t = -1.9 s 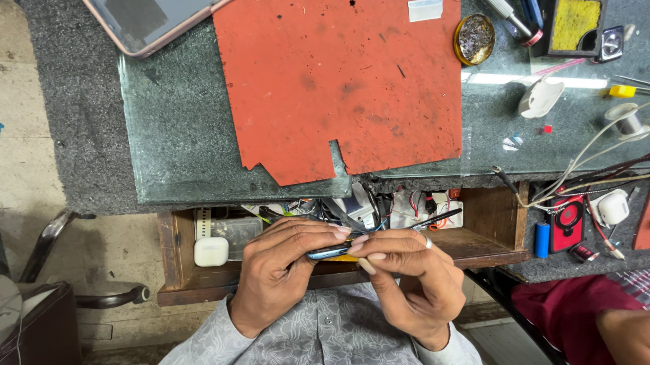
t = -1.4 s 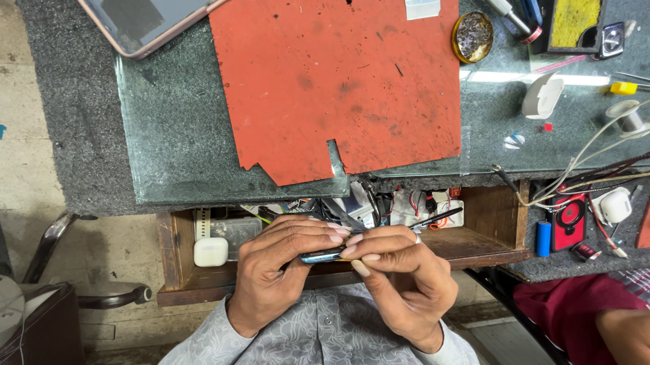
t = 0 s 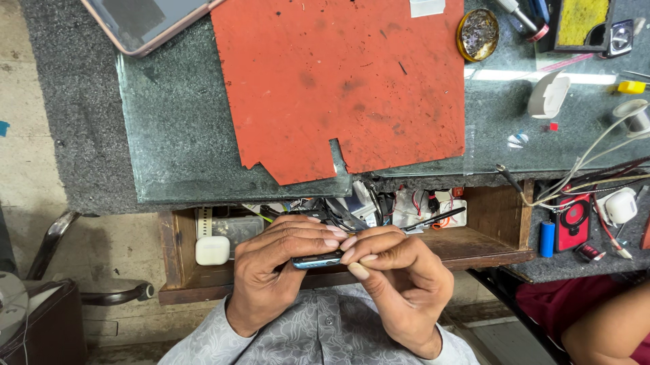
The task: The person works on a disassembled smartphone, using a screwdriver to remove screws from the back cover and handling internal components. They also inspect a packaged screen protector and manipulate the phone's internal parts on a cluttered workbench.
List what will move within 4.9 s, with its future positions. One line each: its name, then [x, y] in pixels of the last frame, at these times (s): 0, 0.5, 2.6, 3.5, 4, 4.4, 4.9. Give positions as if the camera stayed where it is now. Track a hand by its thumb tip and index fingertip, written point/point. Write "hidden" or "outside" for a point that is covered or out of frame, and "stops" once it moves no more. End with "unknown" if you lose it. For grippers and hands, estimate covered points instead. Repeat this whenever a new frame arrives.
blue smartphone without back cover: [320, 261] [321, 261] [325, 258] [381, 86] [375, 79] [372, 80] [369, 81]
charging cable with black plug: hidden hidden hidden [514, 162] [484, 133] [485, 132] [478, 137]
left hand: [322, 252]/[331, 245] [319, 253]/[332, 245] [315, 250]/[329, 242] [437, 128]/[459, 100] [423, 124]/[444, 91] [422, 128]/[440, 94] [420, 132]/[438, 100]
right hand: [356, 266]/[372, 266] [358, 267]/[376, 268] outside [507, 164]/[517, 147] [472, 136]/[479, 121] [470, 136]/[476, 120] [462, 136]/[470, 126]

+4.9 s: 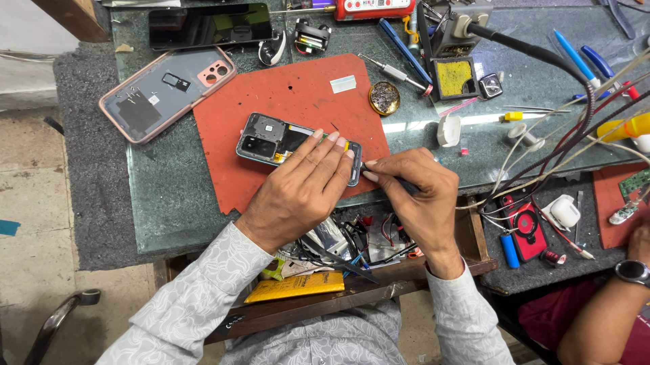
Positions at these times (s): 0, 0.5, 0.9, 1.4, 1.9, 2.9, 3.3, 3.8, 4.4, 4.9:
blue smartphone without back cover: [298, 149] [298, 151] [311, 130] [304, 98] [290, 114] [266, 156] [284, 176] [289, 183] [296, 187] [343, 217]
charging cable with black plug: [382, 172] [379, 170] [380, 158] [364, 177] [300, 208] [300, 237] [296, 250] [285, 255] [290, 252] [322, 264]
Meetoo printed screen film: hidden hidden hidden [305, 99] [291, 115] [267, 157] [285, 178] [291, 185] [296, 189] [341, 226]
left hand: [341, 176]/[346, 153] [338, 175]/[343, 151] [317, 164]/[304, 120] [232, 117]/[284, 91] [221, 70]/[325, 85] [203, 124]/[274, 104] [236, 142]/[284, 103] [240, 149]/[284, 103] [250, 160]/[292, 106] [300, 227]/[350, 173]
right hand: [373, 174]/[373, 166] [367, 179]/[371, 156] [359, 154]/[358, 136] [362, 141]/[356, 127] [327, 192]/[314, 150] [411, 102]/[409, 94] [288, 150]/[281, 105] [351, 87]/[351, 90] [394, 147]/[389, 123] [356, 222]/[359, 199]

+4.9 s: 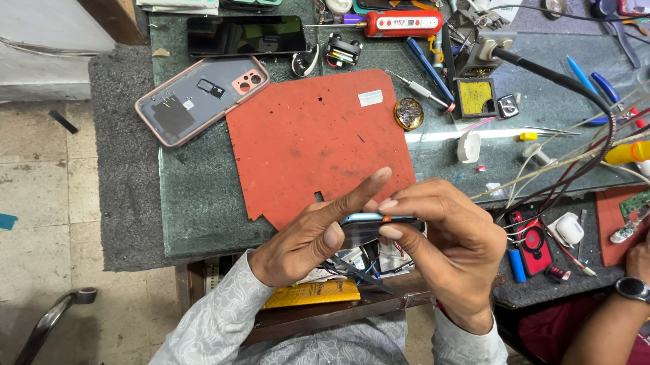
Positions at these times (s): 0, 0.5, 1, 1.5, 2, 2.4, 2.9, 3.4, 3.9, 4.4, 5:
blue smartphone without back cover: [374, 225] [379, 231] [388, 220] [388, 209] [362, 186] [452, 160] [377, 160] [342, 152] [335, 147] [339, 151] [331, 153]
charging cable with black plug: [353, 270] [351, 276] [349, 282] [348, 287] [376, 268] [440, 238] [400, 240] [362, 230] [353, 227] stops
Meetoo printed screen film: [372, 233] [382, 236] [393, 223] [391, 211] [364, 187] [452, 161] [378, 161] [342, 153] [336, 148] [340, 152] [332, 155]
left hand: [335, 233]/[380, 182] [386, 274]/[398, 184] [394, 269]/[396, 168] [383, 241]/[389, 170] [369, 210]/[389, 165] [414, 273]/[405, 181] [346, 178]/[345, 132] [322, 170]/[330, 137] [313, 164]/[317, 129] [315, 169]/[318, 132] [291, 145]/[316, 133]
right hand: [385, 230]/[391, 209] [418, 207]/[424, 200] [429, 182]/[427, 165] [425, 171]/[421, 148] [377, 223]/[377, 202] [459, 195]/[469, 179] [406, 194]/[412, 171] [371, 189]/[376, 162] [364, 200]/[366, 160] [354, 206]/[364, 158] [355, 216]/[366, 158]

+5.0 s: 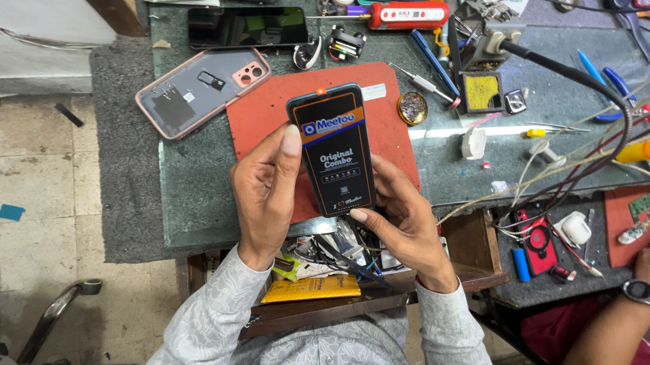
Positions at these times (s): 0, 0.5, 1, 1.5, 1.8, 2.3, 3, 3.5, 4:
blue smartphone without back cover: [333, 150] [336, 152] [348, 137] [344, 145] [344, 148] [342, 148] [350, 152] [347, 151] [342, 147]
charging cable with black plug: [351, 229] [353, 229] [353, 219] [345, 224] [343, 224] [343, 230] [338, 232] [343, 231] [345, 229]
Meetoo printed screen film: [334, 152] [337, 155] [349, 138] [344, 147] [344, 149] [343, 149] [351, 153] [348, 152] [343, 148]
left hand: [292, 142]/[318, 130] [274, 128]/[316, 135] [297, 105]/[388, 110] [292, 111]/[387, 117] [293, 116]/[379, 117] [292, 118]/[369, 100] [302, 115]/[395, 127] [296, 125]/[375, 112] [292, 120]/[373, 105]
right hand: [357, 214]/[369, 156] [357, 216]/[368, 157] [360, 201]/[379, 147] [327, 219]/[355, 162] [323, 221]/[348, 160] [371, 202]/[382, 158] [363, 192]/[381, 132] [383, 211]/[386, 175] [378, 219]/[375, 196]

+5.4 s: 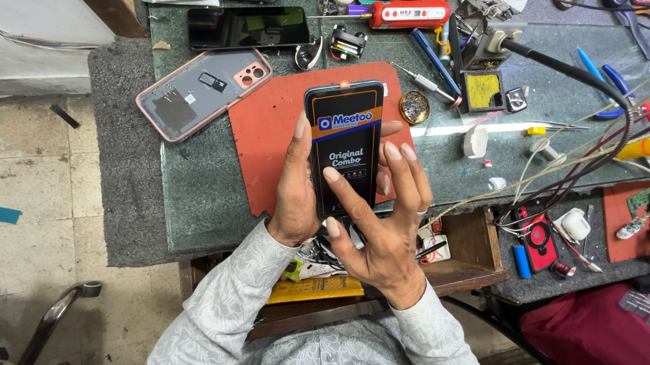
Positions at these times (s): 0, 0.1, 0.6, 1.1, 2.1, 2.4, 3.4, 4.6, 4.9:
blue smartphone without back cover: [344, 150] [344, 149] [339, 144] [339, 145] [339, 146] [340, 146] [357, 158] [335, 144] [335, 144]
Meetoo printed screen film: [344, 151] [345, 150] [340, 145] [340, 146] [340, 147] [341, 147] [356, 160] [351, 216] [362, 193]
left hand: [292, 119]/[373, 103] [292, 119]/[367, 99] [285, 117]/[373, 107] [284, 116]/[369, 103] [285, 115]/[369, 106] [287, 114]/[370, 109] [312, 126]/[389, 148] [278, 112]/[380, 118] [274, 111]/[367, 104]
right hand: [330, 219]/[332, 179] [333, 220]/[333, 184] [376, 220]/[374, 189] [374, 235]/[372, 206] [370, 236]/[372, 219] [379, 237]/[379, 204] [370, 103]/[379, 96] [364, 258]/[371, 252] [356, 258]/[385, 228]

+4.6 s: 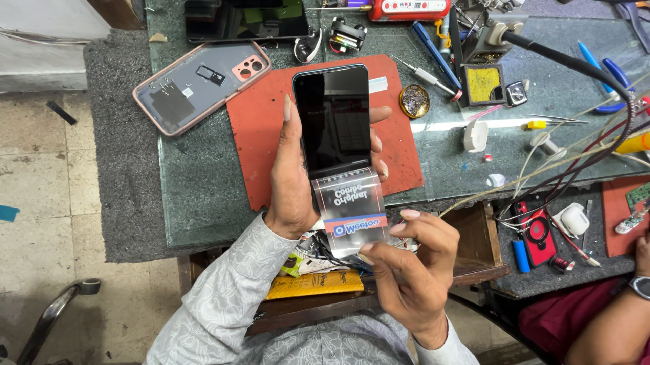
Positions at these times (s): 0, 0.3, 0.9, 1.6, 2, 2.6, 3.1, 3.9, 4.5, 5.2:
blue smartphone without back cover: [334, 137] [335, 137] [335, 139] [346, 143] [351, 145] [355, 149] [352, 149] [334, 139] [338, 141] [342, 143]
Meetoo printed screen film: [350, 211] [361, 187] [338, 144] [345, 144] [350, 145] [354, 150] [351, 150] [335, 140] [339, 142] [343, 144]
left hand: [277, 104]/[380, 112] [273, 103]/[367, 97] [270, 107]/[352, 84] [281, 106]/[384, 115] [284, 108]/[386, 121] [291, 113]/[382, 129] [274, 110]/[389, 127] [274, 105]/[376, 112] [276, 106]/[378, 114] [284, 116]/[373, 114]
right hand: [363, 253]/[370, 247] [355, 253]/[385, 222] [357, 200]/[419, 150] [337, 171]/[427, 83] [339, 153]/[425, 64] [331, 176]/[378, 72] [344, 136]/[439, 46] [356, 162]/[405, 143] [357, 156]/[403, 149] [376, 149]/[414, 155]

